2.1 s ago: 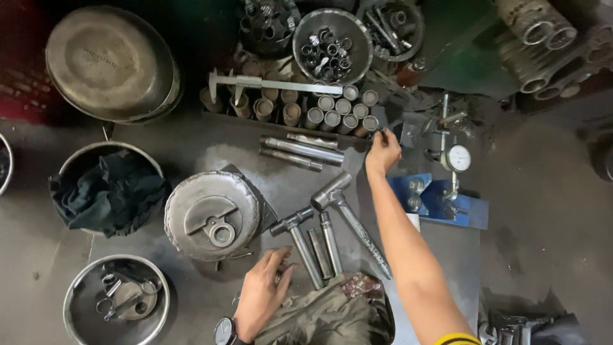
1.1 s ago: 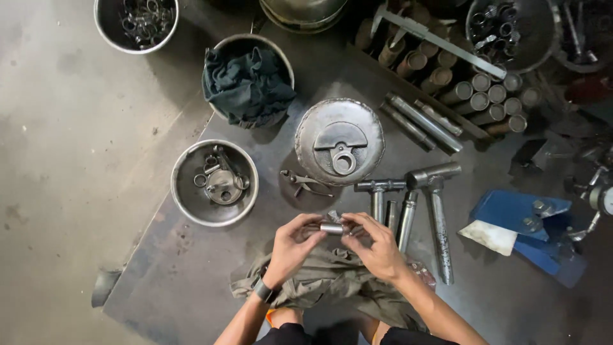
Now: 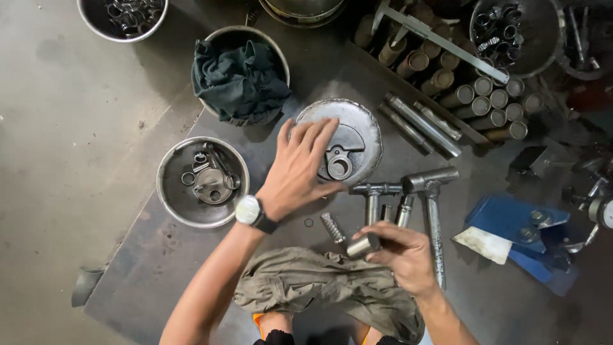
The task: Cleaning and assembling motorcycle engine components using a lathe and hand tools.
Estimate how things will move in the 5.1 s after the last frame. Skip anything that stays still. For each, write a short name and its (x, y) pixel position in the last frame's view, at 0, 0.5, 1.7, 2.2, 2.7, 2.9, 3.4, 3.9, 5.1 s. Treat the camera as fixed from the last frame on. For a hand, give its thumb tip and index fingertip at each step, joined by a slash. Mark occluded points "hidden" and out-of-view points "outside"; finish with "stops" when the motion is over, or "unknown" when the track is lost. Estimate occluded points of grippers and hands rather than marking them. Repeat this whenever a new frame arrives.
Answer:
short steel crank pin: (363, 245) (352, 251) (351, 184) (344, 180) (343, 182) (344, 183) (348, 193) (354, 213) (356, 205)
left hand: (340, 187)/(330, 118) (344, 177)/(330, 100) (345, 193)/(339, 173) (343, 187)/(333, 170) (340, 182)/(332, 170) (339, 183)/(333, 172) (340, 189)/(334, 176) (346, 196)/(341, 189) (341, 186)/(340, 183)
right hand: (370, 259)/(369, 230) (356, 264)/(354, 237) (354, 200)/(354, 179) (352, 193)/(359, 180) (352, 200)/(359, 184) (356, 200)/(360, 184) (365, 212)/(364, 198) (374, 239)/(374, 228) (370, 229)/(375, 217)

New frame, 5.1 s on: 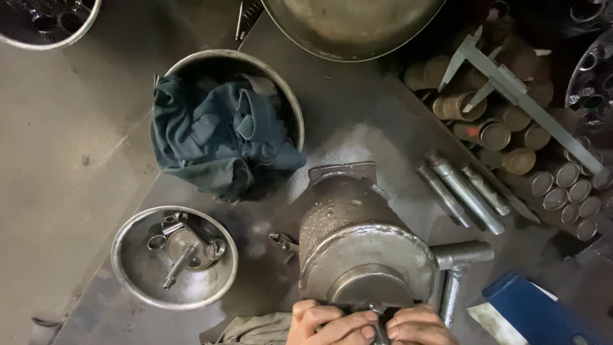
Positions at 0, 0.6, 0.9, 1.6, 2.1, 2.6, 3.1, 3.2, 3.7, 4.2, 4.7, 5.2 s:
short steel crank pin: (379, 330) outside outside outside outside outside outside outside outside outside stops
large steel hammer: (455, 274) (455, 274) (464, 267) outside outside outside outside outside outside (470, 292) outside outside
dark green rag: (222, 136) (222, 136) (222, 136) (222, 136) (222, 136) (222, 136) (222, 136) (222, 136) (222, 136) (222, 136) (222, 136) outside
left hand: (367, 325)/(367, 328) outside/(379, 333) outside outside/(365, 344) outside outside outside outside outside/(376, 344) outside/(380, 335) (265, 214)/(205, 175) unknown
right hand: (388, 341)/(397, 330) (464, 305)/(485, 297) (461, 301)/(468, 295) outside outside outside outside outside outside (455, 301)/(467, 295) (421, 344)/(430, 330) outside

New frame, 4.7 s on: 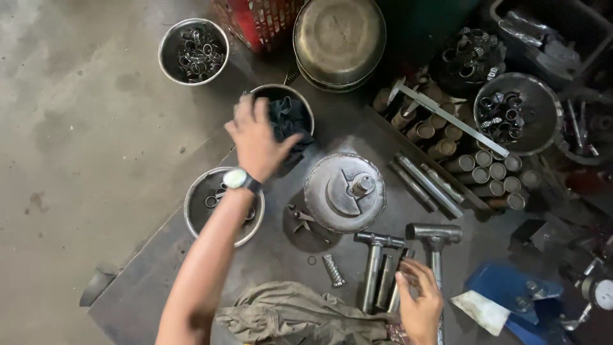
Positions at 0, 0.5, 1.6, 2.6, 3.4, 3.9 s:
steel crankshaft half with round web: (349, 191) (349, 191) (349, 191) (349, 191) (365, 224) (393, 258)
dark green rag: (287, 123) (305, 147) (419, 260) (384, 232) (386, 233) (384, 285)
left hand: (293, 141)/(270, 109) (262, 218)/(261, 167) (403, 246)/(407, 221) (321, 206)/(325, 203) (365, 204)/(375, 197) (380, 282)/(403, 254)
right hand: (398, 274)/(404, 261) (428, 268)/(428, 256) (488, 283)/(475, 261) (393, 205)/(404, 190) (385, 262)/(396, 243) (406, 238)/(396, 236)

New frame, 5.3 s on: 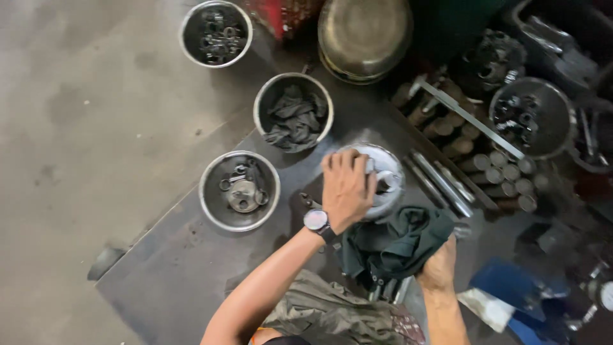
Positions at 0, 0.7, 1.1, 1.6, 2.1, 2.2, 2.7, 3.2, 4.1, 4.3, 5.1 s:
dark green rag: (395, 243) (381, 241) (379, 244) (376, 243) (421, 256) (416, 258) (421, 254) (423, 247) (394, 248) (401, 245) (419, 252)
small ring bearing: (224, 184) (224, 184) (221, 184) (217, 184) (222, 170) (257, 171) (404, 169) (403, 170) (382, 177) stops
steel connecting rod: (258, 182) (258, 182) (258, 182) (258, 182) (258, 182) (258, 182) (258, 182) (258, 182) (260, 182) (259, 172) (387, 232)
left hand: (372, 174)/(365, 157) (341, 195)/(338, 181) (250, 199)/(247, 189) (214, 195)/(215, 185) (224, 179)/(225, 172) (257, 182)/(257, 171) (406, 182)/(419, 155) (403, 189)/(419, 146) (261, 176)/(251, 174) (252, 169)/(245, 170) (380, 239)/(376, 244)
right hand: (441, 221)/(418, 214) (411, 214)/(406, 205) (412, 222)/(400, 215) (411, 227)/(406, 215) (444, 244)/(435, 230) (456, 248)/(445, 229) (478, 250)/(451, 227) (469, 246)/(451, 222) (423, 243)/(424, 224) (434, 242)/(438, 221) (413, 231)/(419, 226)

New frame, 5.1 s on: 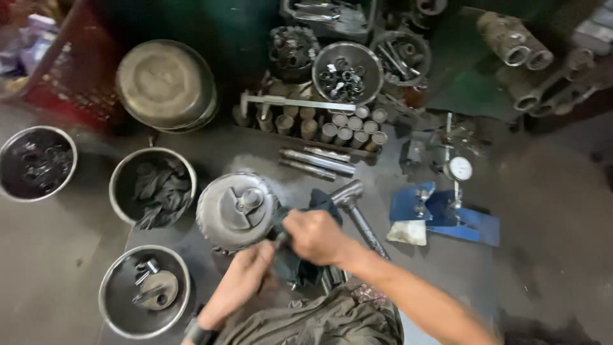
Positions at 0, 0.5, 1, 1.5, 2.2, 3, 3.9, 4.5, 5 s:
dark green rag: (305, 244) (327, 296) (319, 221) (322, 212) (308, 238) (91, 174) (148, 190) stops
steel connecting rod: (278, 243) (284, 221) (292, 196) (294, 208) (261, 227) (10, 264) (282, 205) (302, 194) (271, 201)
left hand: (275, 254)/(277, 259) (287, 280)/(291, 264) (292, 209)/(295, 220) (289, 213)/(305, 230) (263, 238)/(263, 230) (22, 264)/(30, 242) (226, 207)/(292, 203) (239, 220)/(224, 201) (258, 211)/(248, 183)
right hand: (295, 229)/(294, 223) (309, 284)/(291, 265) (329, 192)/(318, 187) (337, 167)/(325, 171) (325, 237)/(323, 220) (105, 183)/(91, 141) (312, 197)/(295, 194) (294, 201)/(292, 185) (265, 207)/(260, 191)

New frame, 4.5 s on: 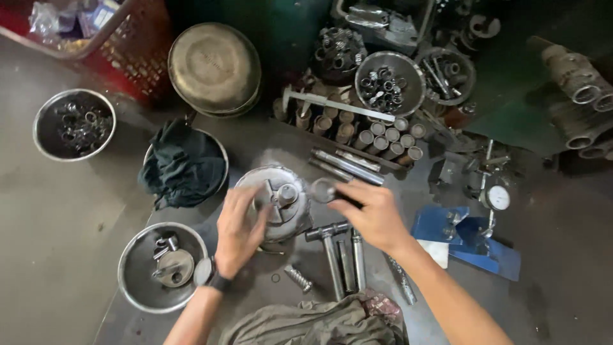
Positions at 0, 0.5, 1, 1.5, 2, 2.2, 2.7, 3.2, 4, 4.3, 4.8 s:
short steel crank pin: (287, 194) (287, 194) (287, 194) (284, 191) (379, 197) (379, 206) (437, 268) (426, 245) (346, 223) (263, 191) (259, 203)
steel crankshaft half with round web: (276, 200) (278, 197) (277, 200) (274, 200) (362, 245) (351, 240) (397, 316) (397, 285) (313, 221) (244, 202) (236, 212)
steel connecting rod: (340, 196) (302, 196) (299, 196) (298, 197) (355, 177) (380, 232) (455, 302) (443, 272) (341, 202) (314, 208) (305, 197)
left hand: (275, 210)/(265, 189) (293, 205)/(288, 175) (291, 207)/(284, 177) (290, 214)/(278, 178) (301, 255)/(333, 245) (308, 257)/(336, 245) (438, 325)/(407, 276) (428, 282)/(405, 263) (270, 188)/(298, 186) (194, 200)/(226, 179) (183, 214)/(229, 183)
right hand: (335, 201)/(334, 185) (300, 202)/(297, 185) (299, 204)/(293, 182) (301, 207)/(296, 188) (392, 118)/(377, 140) (454, 118)/(429, 134) outside/(476, 268) (562, 247)/(462, 244) (317, 165)/(309, 155) (347, 230)/(344, 199) (335, 205)/(309, 146)

